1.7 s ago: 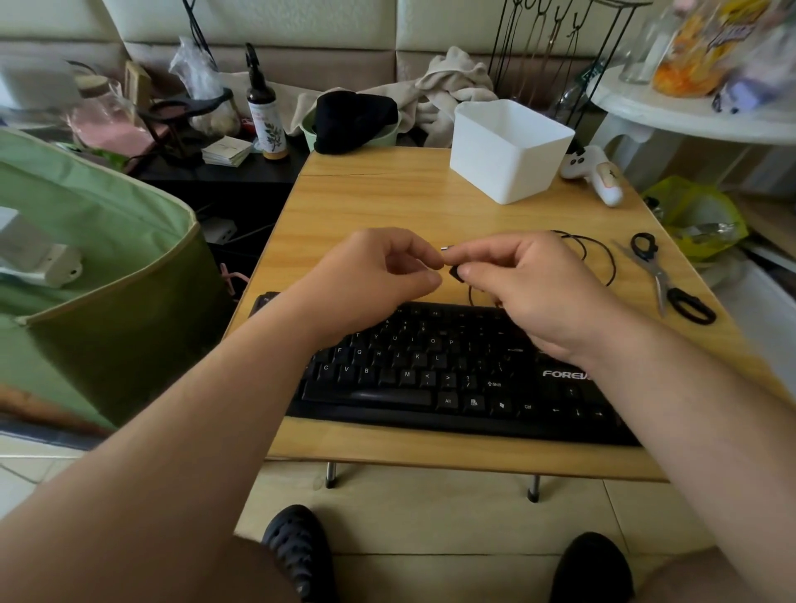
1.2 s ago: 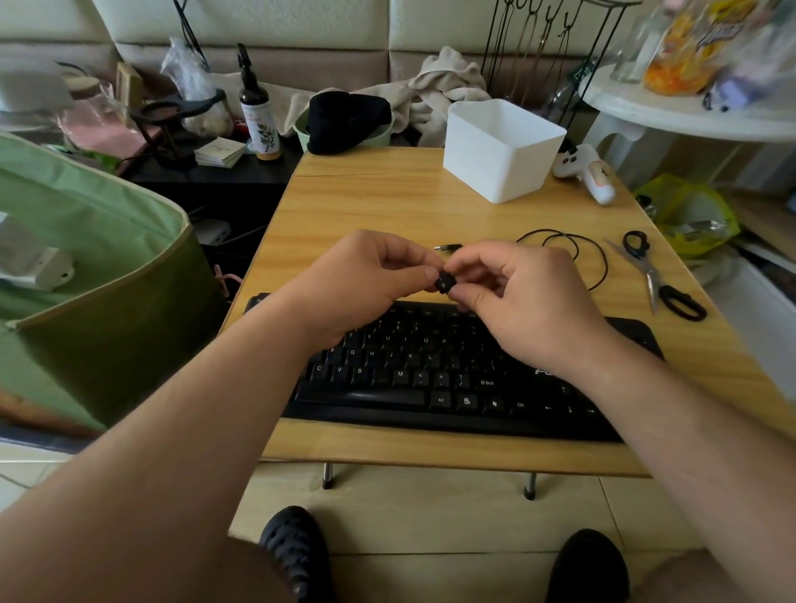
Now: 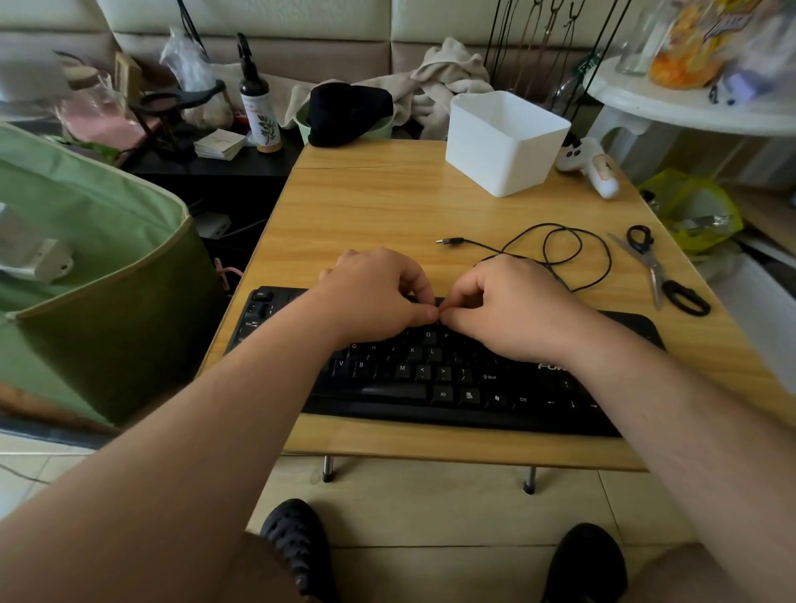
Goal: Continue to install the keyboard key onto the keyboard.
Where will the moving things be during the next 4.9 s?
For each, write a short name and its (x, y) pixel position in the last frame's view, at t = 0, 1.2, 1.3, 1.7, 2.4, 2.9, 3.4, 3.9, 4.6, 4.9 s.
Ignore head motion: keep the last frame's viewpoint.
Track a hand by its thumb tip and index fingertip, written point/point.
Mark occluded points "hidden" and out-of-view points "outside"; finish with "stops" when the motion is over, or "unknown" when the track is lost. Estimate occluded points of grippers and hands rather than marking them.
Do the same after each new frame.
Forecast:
black keycap: hidden (483, 268) (483, 268) (489, 265) (499, 260) (483, 246) (475, 264) (513, 264) (566, 266) (641, 312)
left hand: (439, 306)/(428, 306) (437, 279)/(444, 276) (443, 269)/(457, 264) (451, 257)/(476, 248) (429, 247)/(455, 240) (441, 233)/(455, 230) (457, 269)/(466, 265) (495, 275)/(508, 253) (543, 272)/(559, 260) (621, 307)/(616, 293)
right hand: (438, 312)/(443, 319) (520, 245)/(512, 242) (526, 247)/(516, 243) (482, 269)/(479, 263) (489, 264)/(494, 259) (482, 253)/(478, 236) (471, 284)/(465, 250) (496, 281)/(514, 260) (569, 280)/(565, 245) (641, 336)/(622, 303)

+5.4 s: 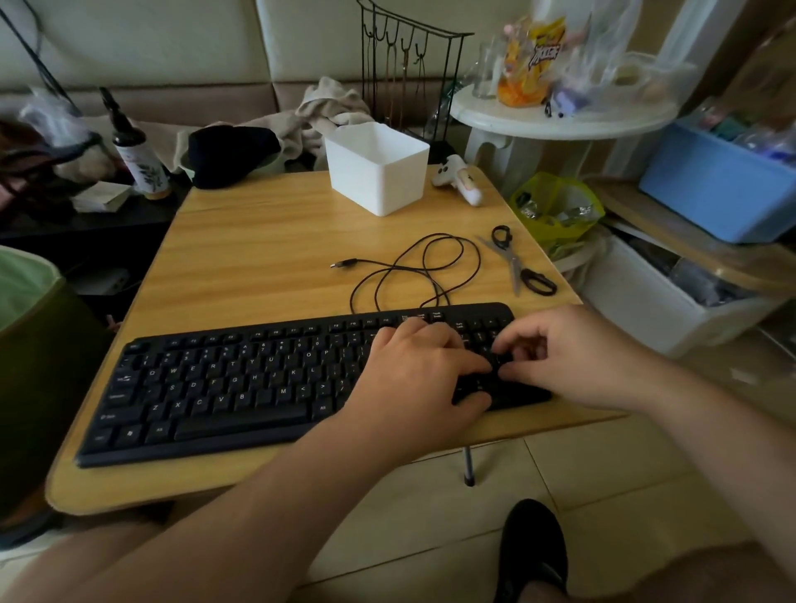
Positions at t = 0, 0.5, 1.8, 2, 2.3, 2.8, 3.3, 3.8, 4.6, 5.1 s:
left hand: (494, 387)/(496, 358) (486, 376)/(481, 368) (464, 368)/(487, 363) (464, 368)/(486, 363) (466, 362)/(485, 364) (470, 369)/(496, 365) (469, 367)/(494, 366) (466, 368)/(489, 368) (461, 368)/(486, 365) (457, 371)/(482, 369)
right hand: (496, 372)/(488, 354) (491, 369)/(485, 357) (490, 352)/(484, 358) (487, 356)/(486, 357) (496, 354)/(489, 362) (494, 357)/(504, 361) (497, 366)/(493, 364) (492, 367)/(483, 360) (492, 365)/(490, 364) (506, 360)/(495, 370)

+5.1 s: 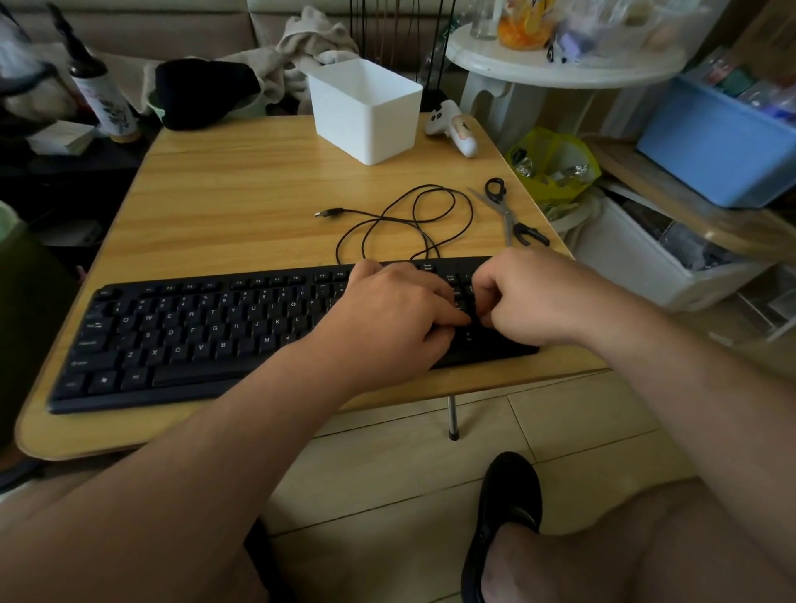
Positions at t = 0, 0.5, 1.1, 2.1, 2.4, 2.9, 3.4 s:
black wired keyboard: (313, 327) (320, 325) (316, 357) (301, 354) (304, 354) (326, 312) (323, 313)
left hand: (446, 320)/(471, 320) (365, 363)/(362, 244) (304, 411)/(295, 277) (215, 290)/(234, 298) (183, 300)/(192, 303) (283, 280)/(274, 255) (295, 323)/(291, 262)
right hand: (495, 312)/(484, 320) (454, 379)/(423, 245) (457, 416)/(423, 250) (461, 421)/(427, 245) (463, 422)/(423, 250) (425, 342)/(429, 236) (385, 327)/(381, 252)

